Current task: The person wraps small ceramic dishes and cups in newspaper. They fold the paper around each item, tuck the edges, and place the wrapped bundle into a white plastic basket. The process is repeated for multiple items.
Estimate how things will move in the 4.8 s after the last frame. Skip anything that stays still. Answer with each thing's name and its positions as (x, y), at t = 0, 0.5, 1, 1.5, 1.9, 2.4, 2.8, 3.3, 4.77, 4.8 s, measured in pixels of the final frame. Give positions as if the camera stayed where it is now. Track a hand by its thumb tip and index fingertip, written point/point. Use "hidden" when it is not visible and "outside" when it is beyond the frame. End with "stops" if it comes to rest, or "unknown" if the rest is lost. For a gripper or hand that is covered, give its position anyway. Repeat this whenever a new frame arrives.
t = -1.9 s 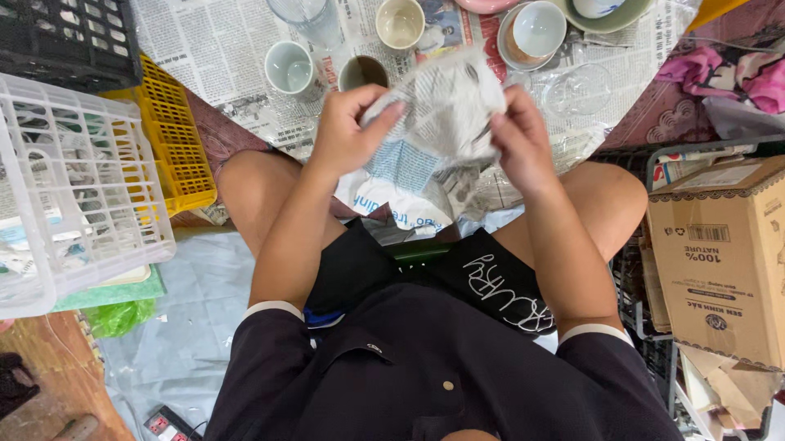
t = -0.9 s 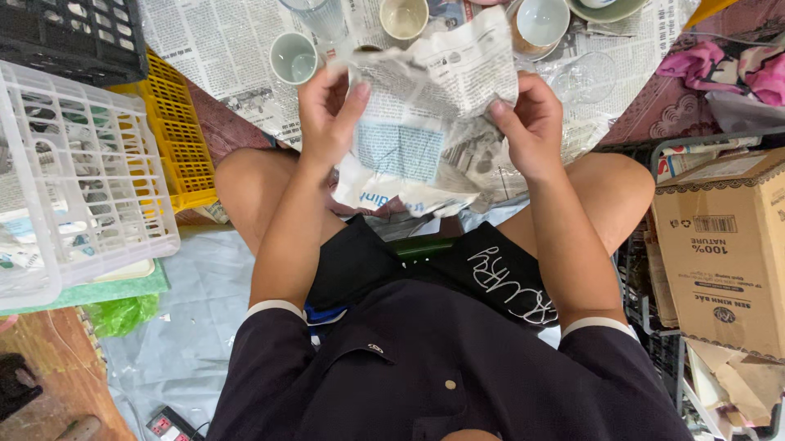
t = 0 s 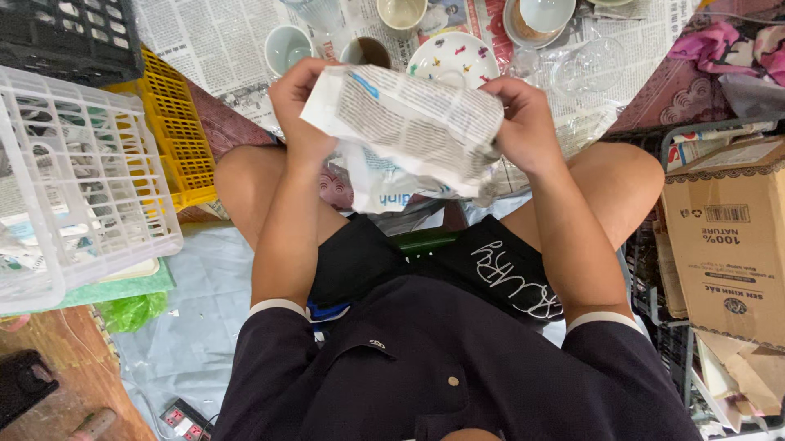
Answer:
newspaper sheet with blue print: (405, 126) (413, 122) (437, 124) (438, 136) (432, 134) (436, 119) (444, 122) (445, 130) (311, 262) (315, 258)
left hand: (353, 85)/(347, 76) (354, 85)/(349, 75) (355, 88)/(362, 79) (338, 100)/(341, 100) (337, 98)/(350, 76) (369, 89)/(365, 65) (350, 86)/(357, 77) (383, 102)/(381, 88) (273, 295)/(249, 290) (278, 293)/(253, 288)
right hand: (471, 113)/(476, 101) (489, 97)/(496, 84) (516, 94)/(510, 72) (513, 91)/(503, 89) (539, 95)/(507, 100) (506, 97)/(580, 50) (525, 102)/(585, 53) (508, 108)/(542, 71) (332, 183)/(342, 168) (336, 178)/(347, 163)

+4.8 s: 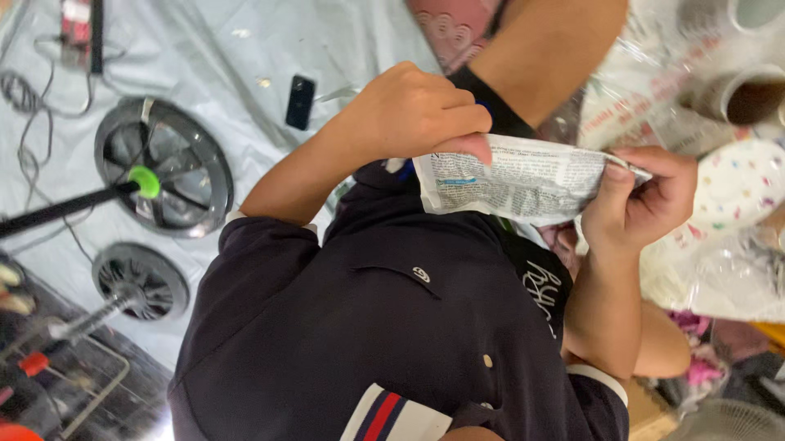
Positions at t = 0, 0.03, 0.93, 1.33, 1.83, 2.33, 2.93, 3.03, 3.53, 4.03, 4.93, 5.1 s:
newspaper sheet with blue print: (521, 179) (528, 181) (720, 246) (713, 230) (708, 214) (712, 217) (743, 203) (741, 208) (748, 225) (724, 233) (741, 223) (753, 225)
left hand: (485, 163)/(473, 130) (490, 169)/(476, 133) (710, 242)/(731, 217) (731, 215)/(733, 200) (730, 195)/(734, 182) (734, 191)/(736, 182) (775, 180)/(756, 176) (771, 172)/(739, 174) (766, 195)/(748, 190) (741, 208)/(717, 193) (743, 180)/(730, 169) (738, 180)/(753, 176)
right hand: (624, 160)/(639, 161) (633, 163)/(648, 164) (780, 249)/outside (781, 266)/(778, 272) (758, 246)/(767, 247) (765, 246)/outside (744, 238)/(743, 233) (768, 247)/(763, 240) outside outside (776, 245)/outside (777, 249)/outside

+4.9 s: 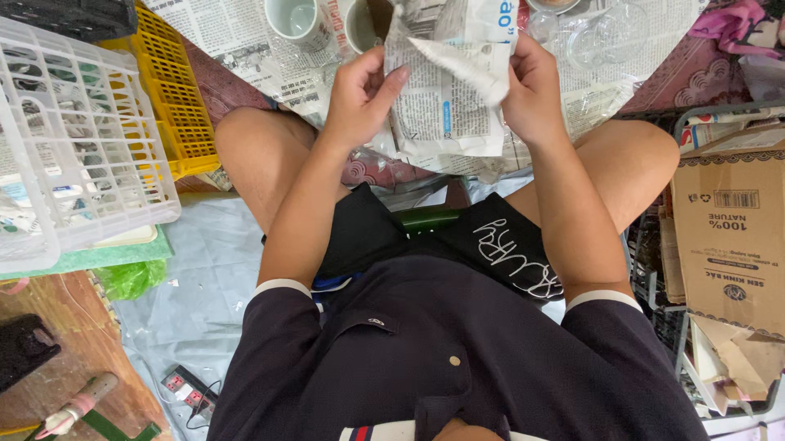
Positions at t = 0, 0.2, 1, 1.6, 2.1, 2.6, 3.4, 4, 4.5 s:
newspaper sheet with blue print: (451, 80) (452, 76) (444, 99) (448, 68) (455, 69) (464, 68) (452, 83) (434, 82) (437, 92)
left hand: (407, 73)/(396, 76) (401, 80)/(403, 67) (372, 87)/(400, 73) (409, 73)/(409, 48) (414, 71)/(423, 82) (421, 77)/(412, 87) (426, 104)/(415, 104) (406, 80)/(410, 60) (393, 87)/(409, 86)
right hand: (488, 56)/(481, 45) (488, 60)/(488, 37) (516, 85)/(487, 70) (485, 79)/(519, 1) (476, 71)/(486, 56) (494, 57)/(503, 42) (468, 83)/(522, 13) (465, 76)/(463, 65) (491, 77)/(464, 79)

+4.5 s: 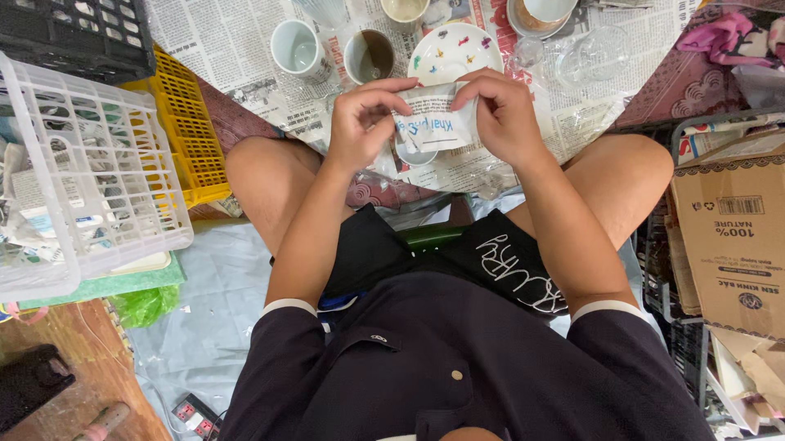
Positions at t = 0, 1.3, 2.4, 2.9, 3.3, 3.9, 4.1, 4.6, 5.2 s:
newspaper sheet with blue print: (433, 119) (433, 117) (426, 143) (424, 148) (425, 146) (337, 190) (264, 193) outside (35, 197)
left hand: (391, 116)/(406, 115) (428, 128)/(426, 116) (424, 129)/(419, 127) (425, 126)/(414, 132) (428, 135)/(411, 137) (285, 225)/(280, 215) (184, 262)/(166, 261) (46, 261)/outside (299, 178)/(303, 153)
right hand: (483, 103)/(457, 106) (461, 86)/(466, 98) (440, 117)/(457, 122) (443, 116)/(440, 106) (447, 116)/(438, 110) (385, 187)/(366, 170) (351, 238)/(324, 224) (293, 316)/(261, 313) (346, 222)/(322, 207)

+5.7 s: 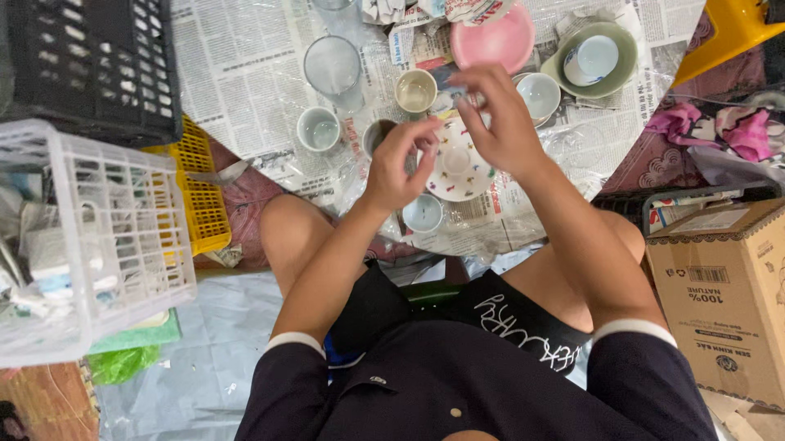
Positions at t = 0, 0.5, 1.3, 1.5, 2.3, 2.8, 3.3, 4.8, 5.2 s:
newspaper sheet with green print: (476, 9) outside (483, 6) (466, 128) (453, 153) (471, 156) (495, 173) (463, 231) (457, 234)
small clear glass: hidden hidden hidden hidden hidden hidden (428, 199) (342, 173) (347, 165)
left hand: (430, 150)/(436, 124) (450, 160)/(460, 132) (435, 144)/(440, 116) (414, 128)/(413, 103) (433, 154)/(439, 131) (434, 174)/(447, 158) (431, 183)/(438, 156) (347, 186)/(345, 157) (341, 176)/(348, 143)
right hand: (460, 107)/(455, 83) outside outside (502, 117)/(477, 107) (471, 162)/(479, 123) (511, 161)/(517, 117) (557, 162)/(555, 124) (539, 190)/(522, 196) (514, 203)/(495, 205)

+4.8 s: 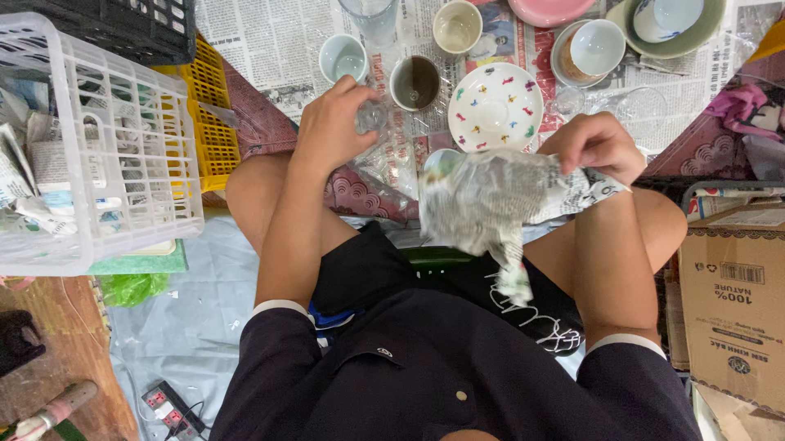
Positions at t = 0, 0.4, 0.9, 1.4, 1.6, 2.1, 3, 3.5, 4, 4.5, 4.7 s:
newspaper sheet with green print: (497, 200) (489, 202) (486, 212) (498, 209) (466, 150) (488, 144) (474, 150) (470, 162) (477, 171) (474, 185) (471, 183)
left hand: (374, 135)/(375, 101) (368, 122)/(379, 84) (385, 128)/(386, 91) (476, 196)/(478, 172) (439, 125)/(435, 114) (449, 165)/(453, 125) (438, 119)/(436, 119) (428, 143)/(430, 124) (401, 168)/(421, 152) (460, 181)/(464, 145) (452, 166)/(444, 154)
right hand: (594, 162)/(572, 168) (561, 174)/(538, 174) (557, 173)/(532, 171) (549, 138)/(517, 95) (595, 142)/(541, 68) (510, 127)/(511, 123) (521, 125)/(523, 127) (537, 129)/(526, 122) (532, 143)/(520, 135) (495, 180)/(513, 120) (494, 182)/(489, 142)

